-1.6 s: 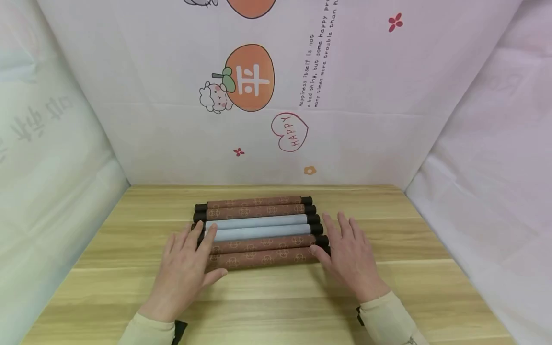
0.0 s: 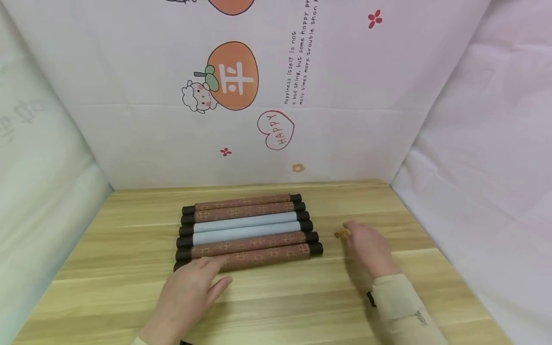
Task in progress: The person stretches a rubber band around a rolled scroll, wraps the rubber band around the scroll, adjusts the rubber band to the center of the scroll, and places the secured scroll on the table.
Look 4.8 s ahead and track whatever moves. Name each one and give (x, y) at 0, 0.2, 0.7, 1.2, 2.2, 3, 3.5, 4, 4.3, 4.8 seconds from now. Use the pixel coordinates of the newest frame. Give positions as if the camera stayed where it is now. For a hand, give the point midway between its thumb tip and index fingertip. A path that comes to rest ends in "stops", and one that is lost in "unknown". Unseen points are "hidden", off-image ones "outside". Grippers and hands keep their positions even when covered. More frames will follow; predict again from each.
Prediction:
thin yellow rubber band: (343, 234) (343, 234) (343, 234) (343, 232) (342, 229) (304, 239) (281, 255) (276, 265) (273, 260) (273, 258)
left hand: (237, 268) (238, 271) (242, 278) (243, 280) (245, 283) (262, 271) (280, 252) (283, 261) (277, 260) (274, 259)
right hand: (352, 231) (351, 236) (345, 227) (346, 232) (349, 222) (314, 236) (290, 250) (281, 258) (281, 262) (285, 256)

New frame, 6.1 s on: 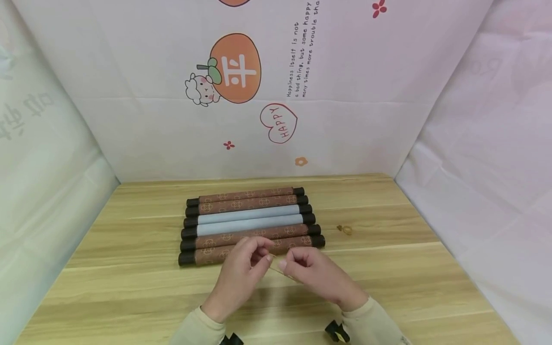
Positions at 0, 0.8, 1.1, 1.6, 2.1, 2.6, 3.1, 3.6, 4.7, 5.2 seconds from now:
brown patterned scroll with black ends: (248, 241) (248, 241) (248, 241) (254, 245) (254, 244) (253, 254) (253, 257) (255, 257) (254, 256) (250, 257)
thin yellow rubber band: (276, 268) (302, 253) (311, 255) (322, 252) (324, 251) (327, 251) (328, 248) (329, 247) (330, 249) (333, 245)
left hand: (279, 252) (304, 262) (292, 253) (264, 248) (259, 250) (260, 258) (266, 259) (269, 263) (266, 255) (269, 255)
right hand: (292, 269) (310, 244) (318, 241) (326, 239) (329, 239) (330, 238) (331, 238) (331, 237) (334, 236) (335, 231)

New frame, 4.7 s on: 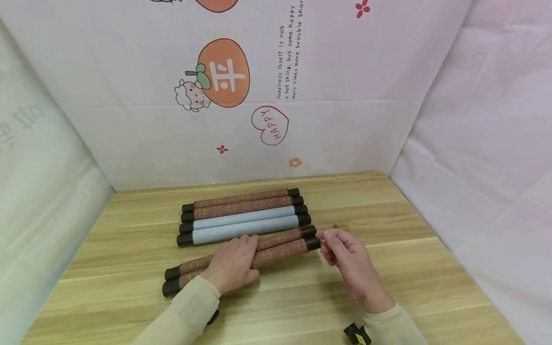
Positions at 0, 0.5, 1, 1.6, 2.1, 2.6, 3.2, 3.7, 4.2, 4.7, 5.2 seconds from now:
brown patterned scroll with black ends: (247, 258) (241, 259) (233, 263) (231, 267) (234, 269) (234, 270) (231, 276) (230, 277) (232, 276) (226, 272) (223, 273)
thin yellow rubber band: (323, 248) (326, 243) (326, 243) (313, 244) (301, 256) (303, 259) (300, 263) (294, 266) (290, 266) (286, 253) (276, 252)
left hand: (262, 257) (265, 257) (253, 257) (252, 263) (255, 266) (261, 268) (282, 268) (281, 272) (273, 268) (268, 256) (270, 256)
right hand: (327, 235) (328, 230) (325, 233) (311, 244) (300, 254) (297, 260) (290, 268) (292, 268) (295, 266) (290, 272) (280, 277)

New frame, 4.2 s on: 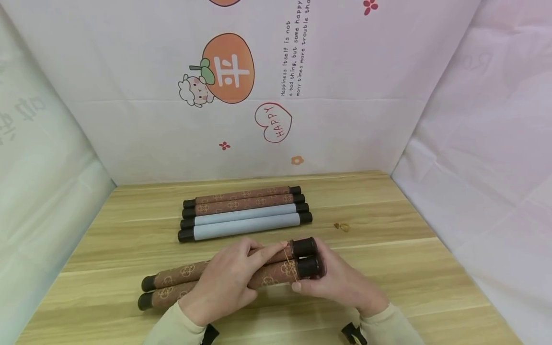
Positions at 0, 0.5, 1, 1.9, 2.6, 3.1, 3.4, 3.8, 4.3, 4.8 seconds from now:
brown patterned scroll with black ends: (235, 274) (229, 270) (226, 271) (228, 267) (225, 266) (218, 258) (217, 258) (219, 256) (229, 262) (227, 265)
thin yellow rubber band: (292, 265) (289, 252) (279, 251) (274, 245) (270, 252) (272, 249) (262, 228) (263, 233) (273, 257) (272, 259)
left hand: (275, 266) (270, 254) (272, 254) (265, 242) (261, 240) (250, 231) (249, 232) (253, 237) (264, 254) (263, 258)
right hand: (297, 265) (292, 271) (282, 275) (286, 278) (281, 297) (303, 306) (319, 286) (321, 268) (309, 245) (309, 242)

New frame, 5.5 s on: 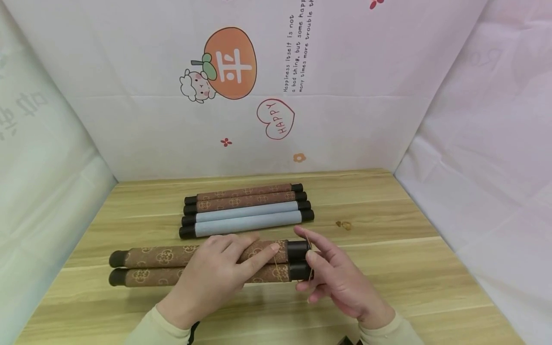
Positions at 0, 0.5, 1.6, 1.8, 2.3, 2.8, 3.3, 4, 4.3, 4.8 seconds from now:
brown patterned scroll with black ends: (211, 265) (204, 269) (209, 276) (206, 277) (204, 278) (202, 282) (201, 280) (206, 280) (211, 281) (213, 283)
thin yellow rubber band: (295, 264) (290, 260) (282, 267) (280, 263) (280, 262) (280, 260) (279, 262) (283, 263) hidden hidden
left hand: (271, 252) (274, 254) (275, 264) (270, 259) (269, 252) (272, 255) (261, 250) (263, 254) (265, 257) (266, 260)
right hand: (306, 241) (291, 248) (293, 252) (292, 258) (303, 256) (294, 246) (303, 241) (292, 261) (291, 261) (282, 264)

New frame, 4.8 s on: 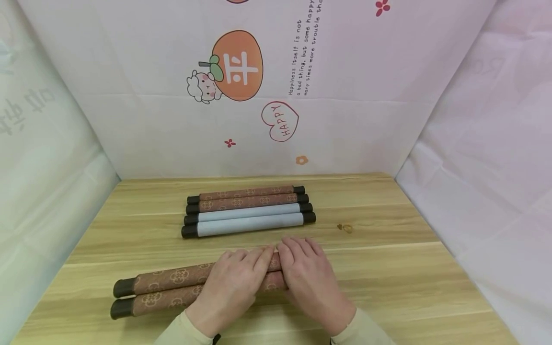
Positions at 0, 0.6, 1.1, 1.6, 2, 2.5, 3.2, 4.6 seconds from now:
brown patterned scroll with black ends: (216, 283) (220, 283) (231, 281) (246, 279) (249, 278) (247, 281) (245, 283) (252, 285)
left hand: (269, 261) (276, 260) (270, 267) (236, 273) (223, 274) (219, 279) (219, 279) (228, 282)
right hand: (285, 265) (284, 268) (288, 269) (300, 271) (302, 270) (300, 274) (308, 273) (280, 284)

